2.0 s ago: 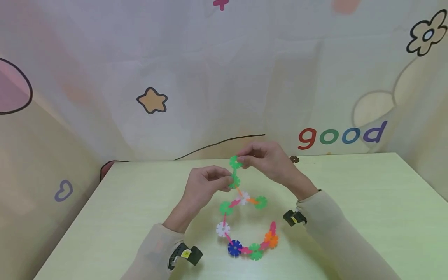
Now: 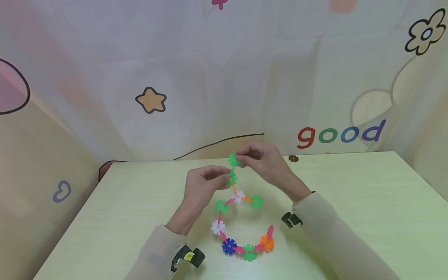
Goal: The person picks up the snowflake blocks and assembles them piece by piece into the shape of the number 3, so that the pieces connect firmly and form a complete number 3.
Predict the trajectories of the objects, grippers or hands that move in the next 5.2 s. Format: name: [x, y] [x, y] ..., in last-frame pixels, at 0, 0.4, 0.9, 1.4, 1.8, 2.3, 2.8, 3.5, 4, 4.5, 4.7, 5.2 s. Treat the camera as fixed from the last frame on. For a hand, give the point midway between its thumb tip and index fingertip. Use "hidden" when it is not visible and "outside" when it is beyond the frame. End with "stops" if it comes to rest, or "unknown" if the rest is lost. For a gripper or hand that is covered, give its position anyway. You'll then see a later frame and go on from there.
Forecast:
pink-linked arc of snowflake blocks: [230, 247] [227, 247] [226, 248] [223, 249] [222, 250] [224, 244] [232, 246] [232, 243] [231, 244] [231, 244] [231, 244] [253, 242]

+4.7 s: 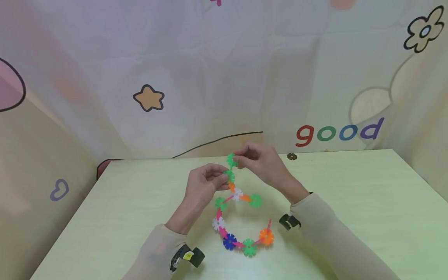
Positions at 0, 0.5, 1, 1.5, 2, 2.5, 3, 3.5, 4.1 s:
multicolored snowflake block assembly: [237, 194] [245, 193] [247, 195] [247, 193] [247, 189] [247, 187] [247, 186] [246, 187] [247, 190]
pink-linked arc of snowflake blocks: [230, 242] [251, 241] [260, 242] [259, 240] [259, 237] stops
green snowflake block: [232, 160] [232, 159] [227, 165] stops
orange snowflake block: hidden hidden hidden [271, 163] [271, 163] [269, 162] [269, 164] [268, 160] [245, 146]
left hand: [230, 172] [232, 170] [228, 164] [225, 164] stops
right hand: [236, 159] [236, 156] [231, 161] [248, 144] [266, 153] [268, 162] [268, 163] [267, 157] [248, 144]

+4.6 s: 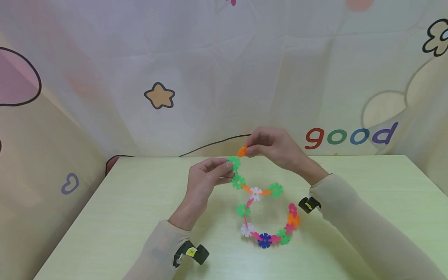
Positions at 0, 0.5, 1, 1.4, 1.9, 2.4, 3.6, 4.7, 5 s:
multicolored snowflake block assembly: [256, 194] [255, 197] [254, 200] [251, 203] [252, 203] [261, 199] stops
pink-linked arc of snowflake blocks: [265, 240] [262, 246] [257, 253] [249, 258] [250, 259] [272, 253] stops
green snowflake block: [234, 164] [234, 165] [234, 166] [234, 168] [235, 168] [236, 173] stops
orange snowflake block: [243, 151] [241, 155] [240, 157] [239, 158] stops
yellow snowflake block: hidden hidden hidden hidden hidden hidden [278, 161] [269, 148] [264, 141]
right hand: [248, 150] [246, 154] [246, 155] [246, 156] [245, 157] [242, 159] [275, 158] [270, 146] [267, 140]

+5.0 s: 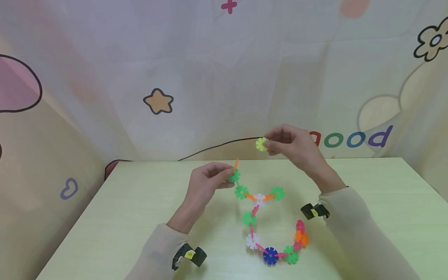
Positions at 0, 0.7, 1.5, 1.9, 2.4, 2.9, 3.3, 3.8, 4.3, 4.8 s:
multicolored snowflake block assembly: [259, 200] [261, 202] [257, 207] [257, 210] [257, 206] [259, 203] [260, 205] [247, 199] [245, 198] [245, 196]
pink-linked arc of snowflake blocks: [270, 256] [271, 257] [274, 261] [276, 264] [276, 264] [276, 264] [276, 264] [276, 264] [276, 264] [290, 212]
green snowflake block: [234, 176] [236, 176] [237, 177] [237, 180] [236, 178] [235, 184] [233, 186] [220, 181] [217, 181] [216, 180]
orange snowflake block: [237, 165] [238, 166] [240, 167] [241, 170] [239, 168] [238, 175] [236, 177] [220, 170] [218, 171] [215, 170]
yellow snowflake block: [262, 144] [248, 153] [244, 159] [244, 163] [242, 160] [238, 166] [237, 168] [222, 162] [219, 162] [216, 161]
left hand: [235, 169] [236, 170] [237, 171] [238, 172] [237, 171] [237, 170] [237, 170] [222, 165] [220, 165] [217, 164]
right hand: [264, 143] [251, 149] [247, 154] [246, 157] [245, 156] [244, 163] [241, 166] [252, 181] [249, 233] [265, 232]

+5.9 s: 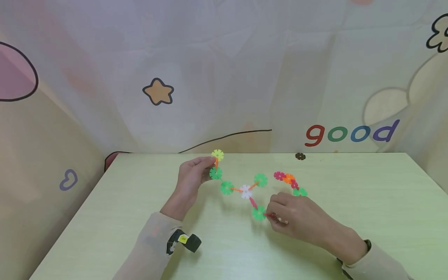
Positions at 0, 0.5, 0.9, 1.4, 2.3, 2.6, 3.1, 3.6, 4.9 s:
multicolored snowflake block assembly: [246, 191] [245, 190] [246, 189] [246, 190] [247, 191] [247, 192] [252, 204] [252, 206] [253, 208]
green snowflake block: [216, 173] [215, 172] [216, 172] [216, 173] [217, 175] [218, 176] [223, 191] [224, 195] hidden
orange snowflake block: [216, 163] [215, 163] [215, 163] [215, 163] [218, 164] [219, 165] [224, 184] [225, 187] hidden
yellow snowflake block: [218, 155] [216, 154] [216, 155] [217, 154] [220, 156] [221, 158] [225, 178] [228, 183] hidden
left hand: [219, 159] [218, 158] [218, 158] [218, 158] [221, 160] [222, 162] [225, 179] [231, 177] [249, 204]
right hand: [272, 213] [273, 210] [272, 210] [273, 210] [274, 209] [274, 209] [276, 216] [273, 219] [261, 212]

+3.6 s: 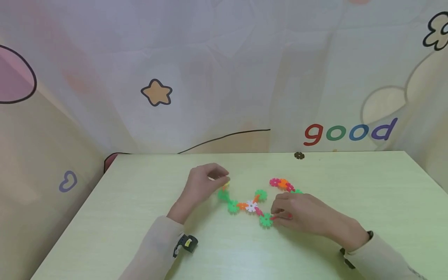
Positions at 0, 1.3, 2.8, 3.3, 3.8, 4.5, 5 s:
multicolored snowflake block assembly: [251, 206] [252, 208] [252, 211] [251, 206] [246, 202] [242, 197] [243, 197]
pink-linked arc of snowflake blocks: [297, 192] [297, 192] [298, 197] [302, 203] [272, 231] [280, 226] [279, 227]
green snowflake block: [223, 195] hidden [224, 199] [224, 186] [219, 178] [218, 172] [218, 171]
orange snowflake block: [225, 187] hidden [225, 189] [227, 176] [222, 168] [221, 163] [221, 161]
yellow snowflake block: [227, 183] hidden [225, 182] [228, 168] [224, 160] [224, 155] [224, 153]
left hand: [231, 177] [249, 204] [225, 180] [227, 167] [224, 160] [223, 154] [222, 153]
right hand: [272, 218] [261, 212] [261, 217] [258, 216] [255, 212] [297, 150] [297, 155]

